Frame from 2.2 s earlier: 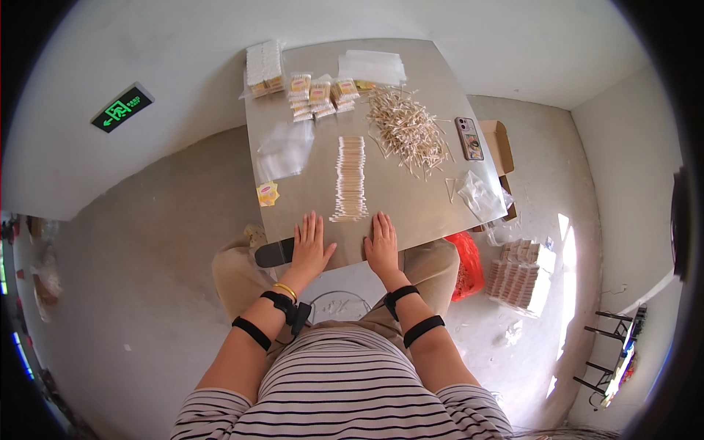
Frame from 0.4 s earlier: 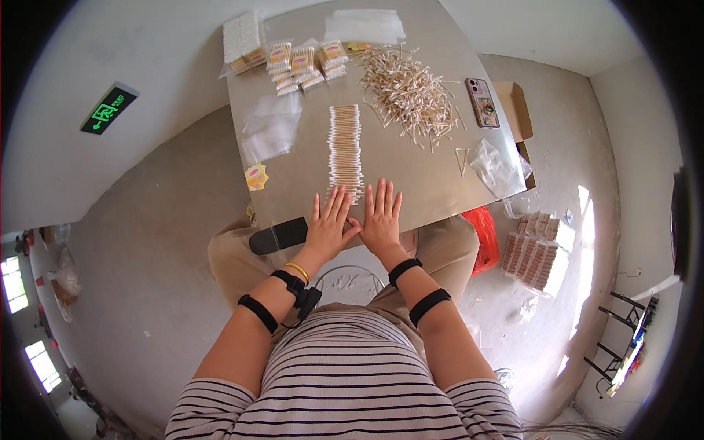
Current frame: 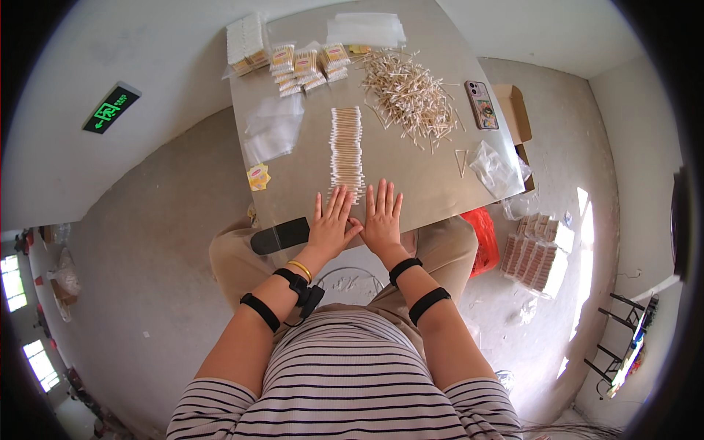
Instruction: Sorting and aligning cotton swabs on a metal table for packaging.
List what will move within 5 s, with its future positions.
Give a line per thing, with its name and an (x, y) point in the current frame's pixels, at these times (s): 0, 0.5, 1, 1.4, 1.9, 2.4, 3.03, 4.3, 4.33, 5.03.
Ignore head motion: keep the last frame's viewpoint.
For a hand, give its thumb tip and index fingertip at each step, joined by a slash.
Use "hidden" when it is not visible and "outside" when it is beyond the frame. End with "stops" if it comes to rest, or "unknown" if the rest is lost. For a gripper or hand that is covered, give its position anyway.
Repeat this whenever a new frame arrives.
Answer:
left hand: (361, 228)/(350, 193) (342, 212)/(324, 180) (346, 215)/(326, 182) unknown

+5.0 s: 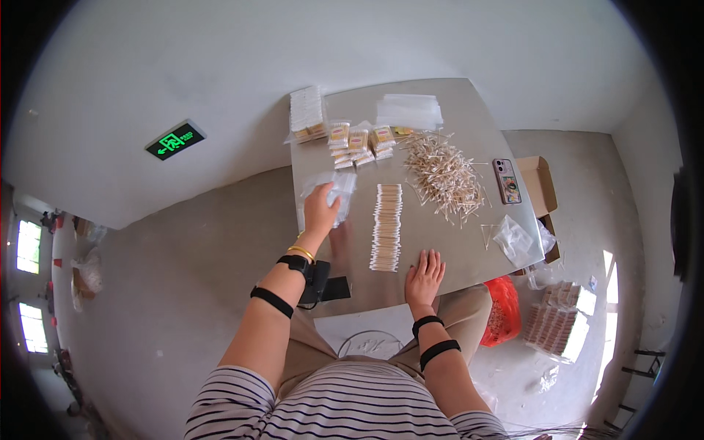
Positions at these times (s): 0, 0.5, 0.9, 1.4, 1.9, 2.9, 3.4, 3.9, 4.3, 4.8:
small clear plastic bag: (336, 198) (331, 277) (306, 306) (304, 300) (311, 332) (291, 329) (288, 324) (284, 321) (283, 329) (285, 327)
left hand: (339, 200)/(330, 185) (321, 279)/(322, 279) (301, 302)/(297, 306) (311, 313)/(296, 304) (313, 332)/(311, 322) (276, 326)/(275, 327) (277, 328)/(282, 328) (273, 327)/(286, 326) stops
right hand: (414, 268)/(425, 251) (367, 275)/(372, 275) (304, 291)/(311, 300) (311, 290)/(313, 296) (311, 324)/(321, 326) (286, 321)/(291, 318) (289, 321)/(292, 318) (287, 319)/(291, 317) (286, 326)/(289, 325) (290, 326)/(292, 323)

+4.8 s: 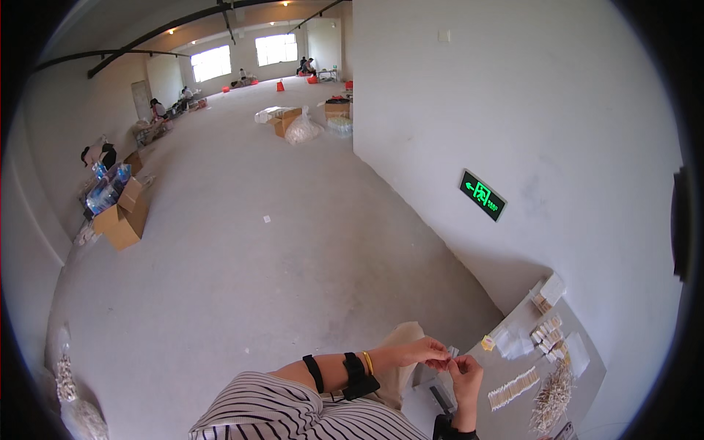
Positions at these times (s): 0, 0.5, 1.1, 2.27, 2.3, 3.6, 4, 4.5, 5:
small clear plastic bag: (450, 360) (449, 360) (447, 359) (458, 358) (456, 356) (443, 372) (443, 380) (437, 379) (433, 382)
left hand: (449, 354)/(447, 363) (446, 361)/(445, 366) (446, 358)/(444, 361) (450, 344)/(454, 330) (450, 347)/(456, 333) (436, 383)/(462, 357) (434, 390)/(454, 369) (431, 393)/(452, 373) (425, 393)/(445, 377)
right hand: (450, 363)/(452, 364) (449, 365)/(450, 366) (444, 367)/(450, 367) (465, 365)/(459, 368) (465, 365)/(460, 368) (446, 373)/(446, 374) (443, 377)/(443, 375) (440, 381)/(440, 387) (432, 385)/(432, 389)

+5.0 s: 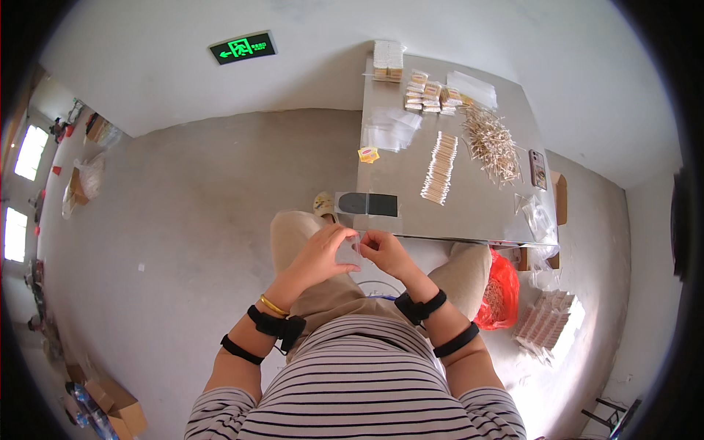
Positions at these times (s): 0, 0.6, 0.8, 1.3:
small clear plastic bag: (353, 247) (380, 164) (391, 139) (400, 132)
left hand: (357, 267)/(356, 237) (372, 161)/(371, 160) (383, 135)/(383, 133) (400, 151)/(404, 139)
right hand: (357, 247)/(362, 250) (420, 219)/(414, 222) (431, 223)/(425, 225) (434, 225)/(434, 219)

